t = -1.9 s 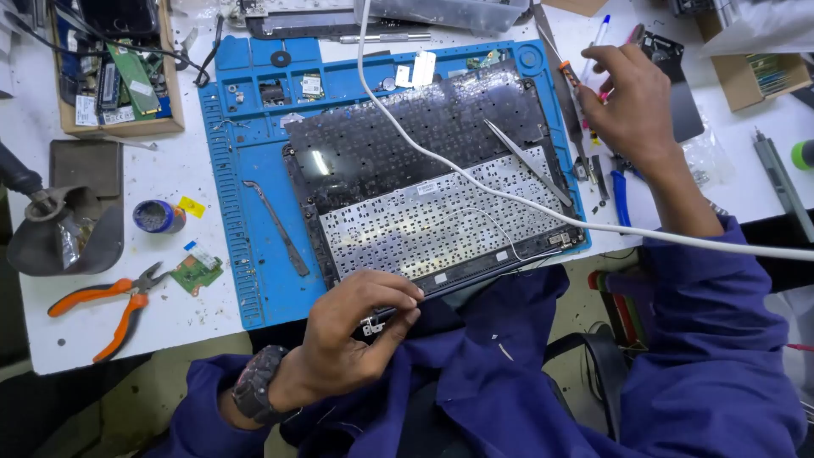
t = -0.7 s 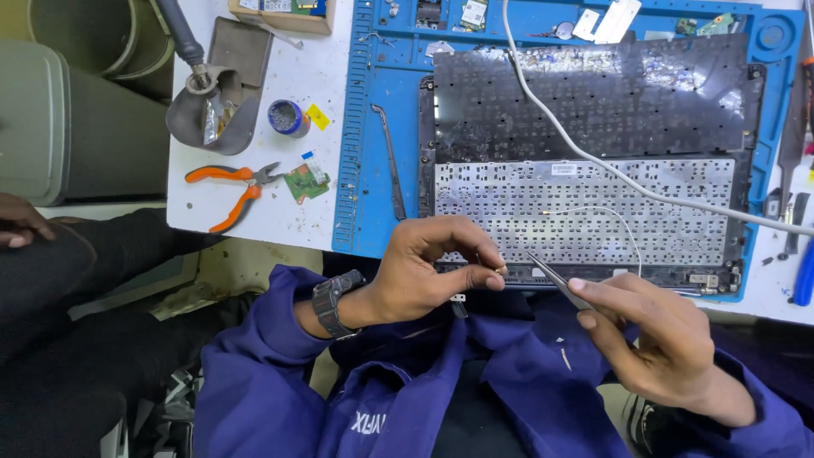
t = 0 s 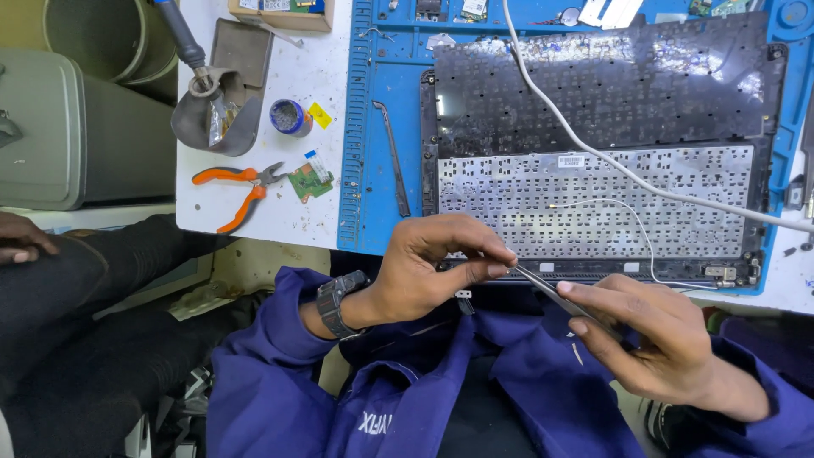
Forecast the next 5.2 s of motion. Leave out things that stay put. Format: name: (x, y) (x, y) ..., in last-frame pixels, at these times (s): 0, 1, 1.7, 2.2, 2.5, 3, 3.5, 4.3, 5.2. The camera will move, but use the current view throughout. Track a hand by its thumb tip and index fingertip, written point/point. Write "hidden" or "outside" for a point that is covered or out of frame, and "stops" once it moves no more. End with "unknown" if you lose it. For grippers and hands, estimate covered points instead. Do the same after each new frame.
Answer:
metal tweezers: (566, 303) (545, 302) (554, 300) (531, 297) (479, 277) (425, 285) (435, 293) (433, 295) (414, 320)
tiny brass threaded insert: (513, 266) (498, 265) (515, 268) (501, 274) (492, 245) hidden hidden hidden hidden
left hand: (504, 267)/(508, 258) (496, 274)/(485, 244) (508, 293)/(510, 266) (526, 314)/(535, 305) (464, 297)/(462, 303) (413, 294)/(420, 277) (434, 296)/(430, 287) (431, 299)/(429, 290) (425, 345)/(421, 338)
right hand: (572, 322)/(567, 286) (539, 313)/(539, 286) (544, 309)/(555, 295) (529, 314)/(536, 309) (533, 325)/(541, 309) (485, 297)/(483, 278) (476, 298)/(480, 287) (472, 298)/(475, 292) (435, 264)/(410, 238)

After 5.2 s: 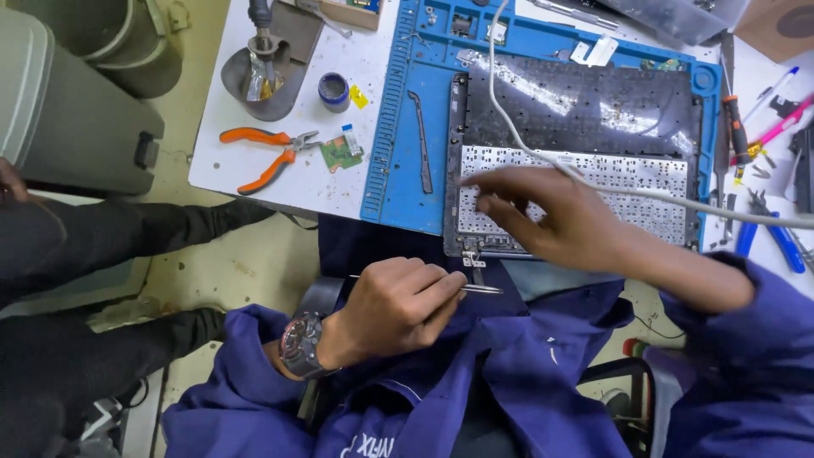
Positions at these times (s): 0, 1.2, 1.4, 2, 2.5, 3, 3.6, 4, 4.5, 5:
metal tweezers: (435, 284) (402, 293) (403, 294) (382, 268) (380, 276) (401, 264) (408, 251) (405, 249) (410, 246) (401, 248)
blue-handled soldering iron: (259, 13) outside outside (551, 149) (609, 222) (624, 204) (598, 203) (597, 206) (594, 201) (604, 216)
left hand: (461, 289)/(458, 284) (428, 296)/(423, 294) (429, 298)/(426, 295) (419, 271)/(420, 259) (416, 276)/(416, 265) (430, 265)/(434, 256) (430, 253)/(435, 253) (421, 254)/(432, 249) (422, 253)/(437, 239) (417, 250)/(428, 252)
right hand: (484, 207)/(459, 188) outside outside (514, 178)/(515, 167) (599, 229)/(584, 214) (636, 209)/(608, 190) (577, 213)/(573, 203) (577, 214)/(573, 207) (570, 203)/(570, 201) (565, 215)/(576, 212)

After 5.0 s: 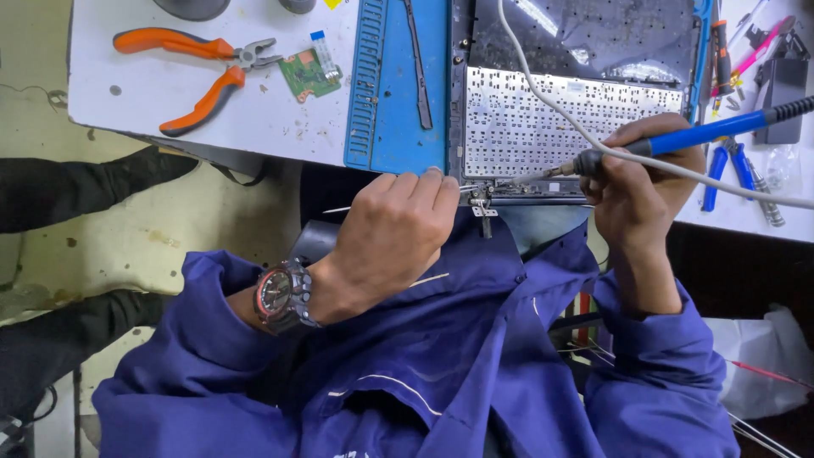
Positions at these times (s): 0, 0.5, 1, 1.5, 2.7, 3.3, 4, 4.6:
blue-handled soldering iron: (655, 146) (641, 160) (638, 164) (624, 168) (617, 168) stops
left hand: (426, 200)/(439, 201) (428, 195)/(434, 208) (428, 197)/(433, 208) (423, 206)/(430, 214) stops
right hand: (606, 148)/(614, 144) (593, 160)/(609, 154) (585, 167)/(600, 158) (570, 169)/(581, 159) (560, 174)/(578, 160) (559, 174)/(573, 158) (552, 174)/(560, 166) (550, 173)/(561, 164)

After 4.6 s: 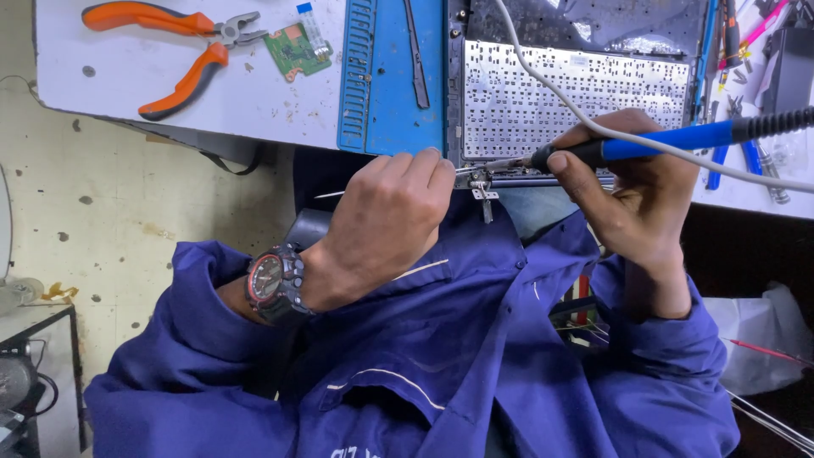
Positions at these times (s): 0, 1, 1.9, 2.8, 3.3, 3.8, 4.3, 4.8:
blue-handled soldering iron: (621, 149) (612, 138) (612, 136) stops
right hand: (554, 152)/(566, 142) (544, 142)/(560, 135) (542, 139)/(558, 135) stops

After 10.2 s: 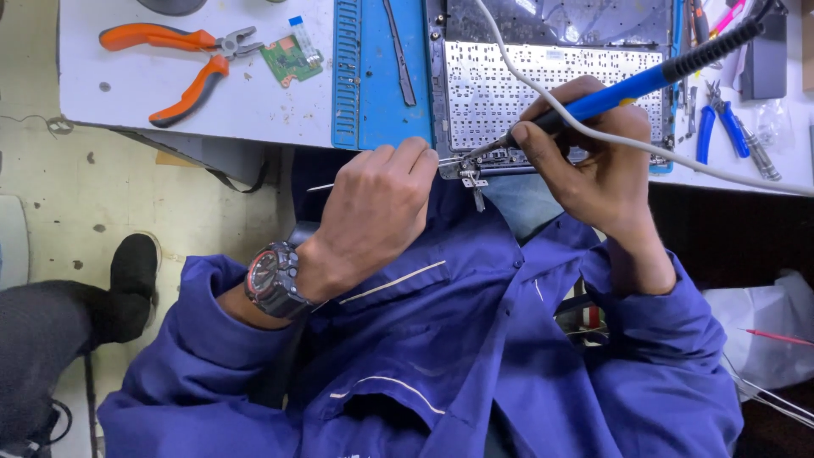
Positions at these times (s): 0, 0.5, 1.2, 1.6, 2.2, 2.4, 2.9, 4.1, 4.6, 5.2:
left hand: (412, 173)/(419, 183) (410, 172)/(419, 182) (412, 173)/(419, 182) (414, 171)/(415, 178) (410, 175)/(416, 176) (409, 178)/(416, 176) (412, 173)/(417, 174) (418, 177)/(425, 167) (412, 178)/(423, 175) (412, 179)/(422, 183)
right hand: (513, 121)/(526, 124) (514, 122)/(525, 121) (517, 119)/(525, 120) (520, 117)/(531, 114) (523, 116)/(536, 112) (523, 117)/(538, 110) (522, 118)/(537, 110) (518, 114)/(529, 114) stops

